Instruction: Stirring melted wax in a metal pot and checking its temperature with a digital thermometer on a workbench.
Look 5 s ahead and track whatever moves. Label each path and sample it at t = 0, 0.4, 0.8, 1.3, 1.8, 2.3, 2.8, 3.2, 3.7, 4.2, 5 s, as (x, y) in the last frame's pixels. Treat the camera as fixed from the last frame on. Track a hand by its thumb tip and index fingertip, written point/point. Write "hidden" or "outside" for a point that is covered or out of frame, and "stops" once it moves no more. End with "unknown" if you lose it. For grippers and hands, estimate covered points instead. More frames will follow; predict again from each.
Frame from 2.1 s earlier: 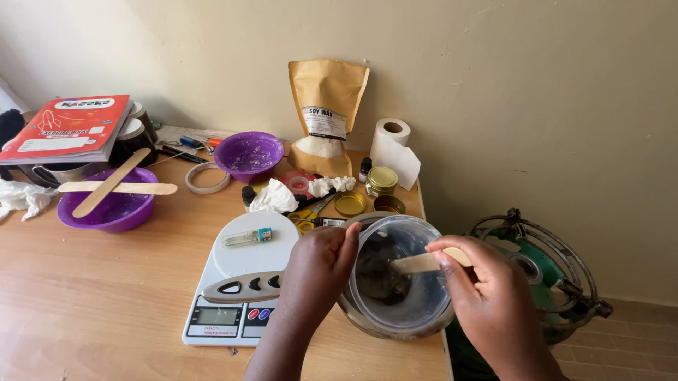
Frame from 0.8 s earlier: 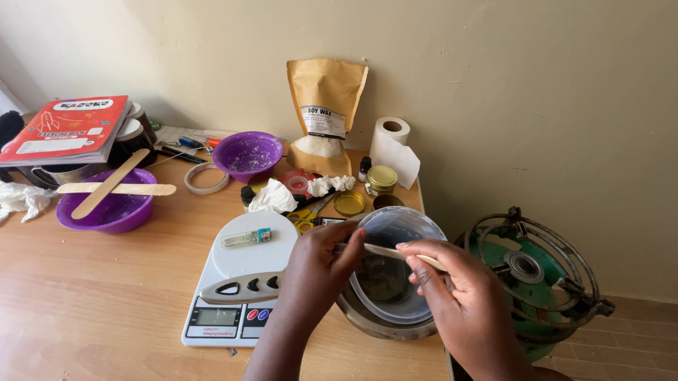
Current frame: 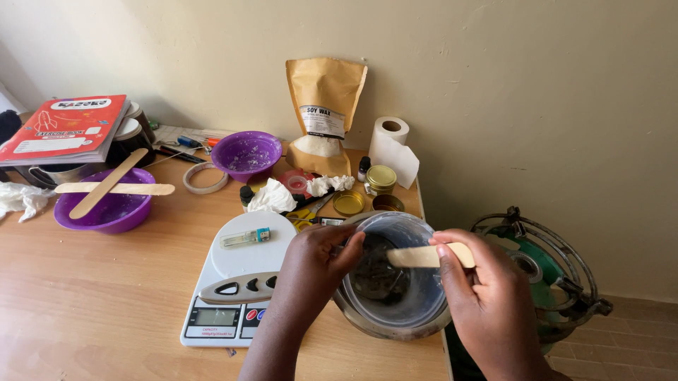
wooden stirring stick: (429, 256) (408, 273) (421, 250) (424, 262) (411, 271) (417, 251) (427, 259) (412, 269) (416, 248) (413, 274) (417, 275)
right hand: (445, 250)/(434, 242) (420, 262)/(412, 253) (439, 254)/(427, 241) (439, 252)/(428, 248) (424, 261)/(411, 257) (435, 257)/(423, 244) (441, 254)/(429, 248) (428, 262)/(416, 256) (435, 258)/(422, 247) (427, 265)/(413, 260) (432, 265)/(420, 260)

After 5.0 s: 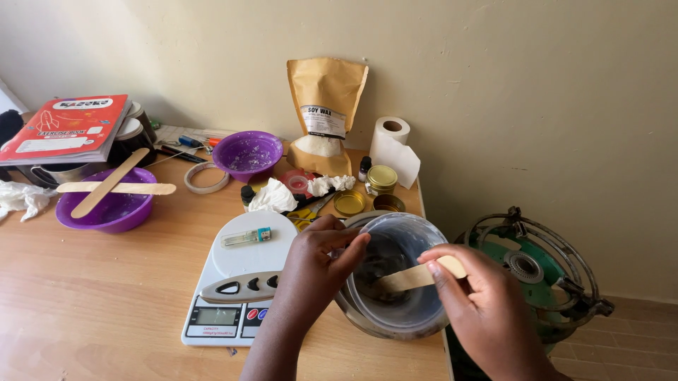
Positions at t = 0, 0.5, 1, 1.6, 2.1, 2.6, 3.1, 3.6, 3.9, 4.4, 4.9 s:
wooden stirring stick: (420, 275) (430, 246) (409, 269) (433, 252) (427, 253) (432, 257) (432, 262) (420, 254) (425, 257) (412, 272) (447, 242)
right hand: (435, 265)/(422, 261) (449, 254)/(439, 242) (427, 271)/(412, 262) (448, 255)/(436, 244) (441, 260)/(432, 247) (444, 262)/(434, 249) (446, 260)/(435, 251) (436, 263)/(424, 252) (435, 264)/(425, 252) (435, 258)/(423, 254) (472, 229)/(469, 222)

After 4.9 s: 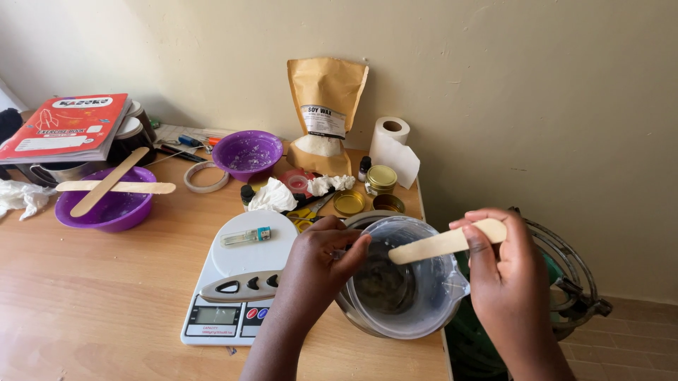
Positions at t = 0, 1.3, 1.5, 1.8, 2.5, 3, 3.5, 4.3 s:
wooden stirring stick: (447, 242) (456, 236) (470, 226) (516, 216) (463, 231) (509, 217) (564, 224) (502, 247)
left hand: (369, 238)/(370, 248) (364, 235)/(364, 252) (367, 237)/(357, 261) (368, 239)/(361, 261) (369, 241)/(366, 256) (369, 242)/(361, 263) (367, 239)/(369, 248) (368, 241)/(370, 250)
right hand: (472, 229)/(469, 222) (494, 213)/(481, 199) (510, 202)/(501, 198) (574, 189)/(575, 187) (503, 195)/(496, 204) (572, 172)/(562, 186) outside/(653, 195) (543, 230)/(555, 197)

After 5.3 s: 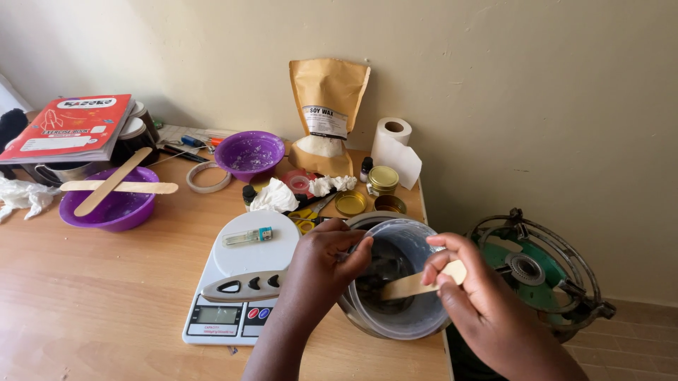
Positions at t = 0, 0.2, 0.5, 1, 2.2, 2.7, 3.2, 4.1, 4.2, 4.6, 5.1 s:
wooden stirring stick: (423, 282) (436, 265) (414, 254) (434, 262) hidden (483, 241) (433, 159) (371, 161) (364, 161) stops
clear plastic measuring jug: (403, 278) (404, 279) (402, 280) (404, 280) (404, 277) (403, 270) (406, 272) (403, 263) (402, 263) (400, 261) (392, 259)
left hand: (371, 242)/(374, 245) (372, 242)/(376, 245) (371, 242)/(374, 246) (372, 243)/(377, 247) (369, 240)/(370, 245) (365, 235)/(369, 245) (369, 236)/(373, 237) (371, 240)/(377, 238) (372, 240)/(377, 239) (368, 237)/(373, 239) (354, 229)/(362, 223)
right hand: (441, 278)/(427, 243) (454, 266)/(440, 230) (447, 258)/(439, 222) (461, 261)/(447, 220) (497, 243)/(486, 208) (520, 258)/(502, 255) (483, 171)/(481, 167) (416, 167)/(442, 173) (417, 170)/(440, 165) (402, 158)/(397, 157) (378, 299)/(367, 202)

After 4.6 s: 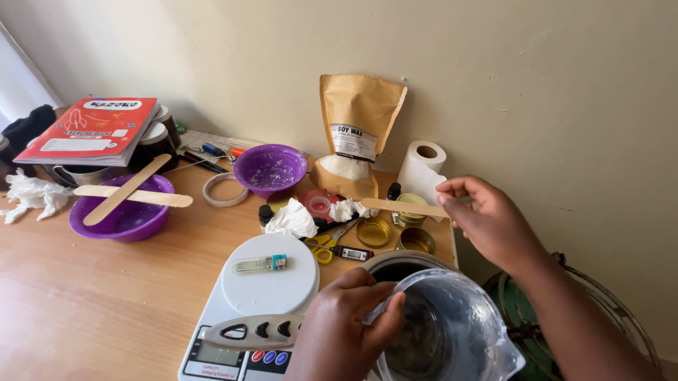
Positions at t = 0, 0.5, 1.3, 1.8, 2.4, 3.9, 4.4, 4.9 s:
clear plastic measuring jug: (440, 331) (429, 326) (428, 316) (433, 328) (436, 331) (434, 321) (433, 330) (434, 330)
digital probe thermometer: (352, 253) (352, 253) (352, 253) (352, 253) (352, 253) (448, 171) (582, 254) (591, 325)
left hand: (402, 297)/(405, 297) (386, 284)/(394, 274) (379, 276)/(374, 295) (382, 281)/(380, 300) (397, 296)/(392, 301) (397, 290)/(392, 287) (392, 290)/(390, 294) (391, 287)/(389, 293)
right hand: (443, 198)/(437, 195) (410, 376)/(405, 256) (576, 356)/(530, 341) outside (382, 203)/(381, 201) (449, 175)/(438, 177) (637, 265)/(582, 235) (635, 331)/(589, 299)

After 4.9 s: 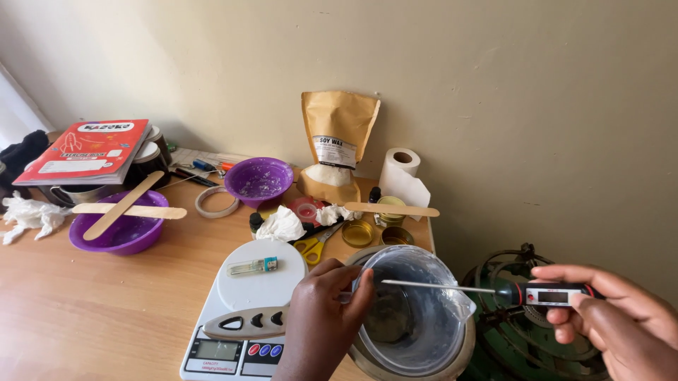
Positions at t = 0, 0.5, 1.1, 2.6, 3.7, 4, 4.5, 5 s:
digital probe thermometer: (540, 295) (471, 300) (460, 303) (458, 310) (459, 309) (459, 315) stops
right hand: (574, 296)/(539, 274) (496, 300)/(496, 279) (481, 303)/(482, 277) (479, 314)/(481, 284) (478, 310)/(483, 285) (481, 313)/(484, 290) stops

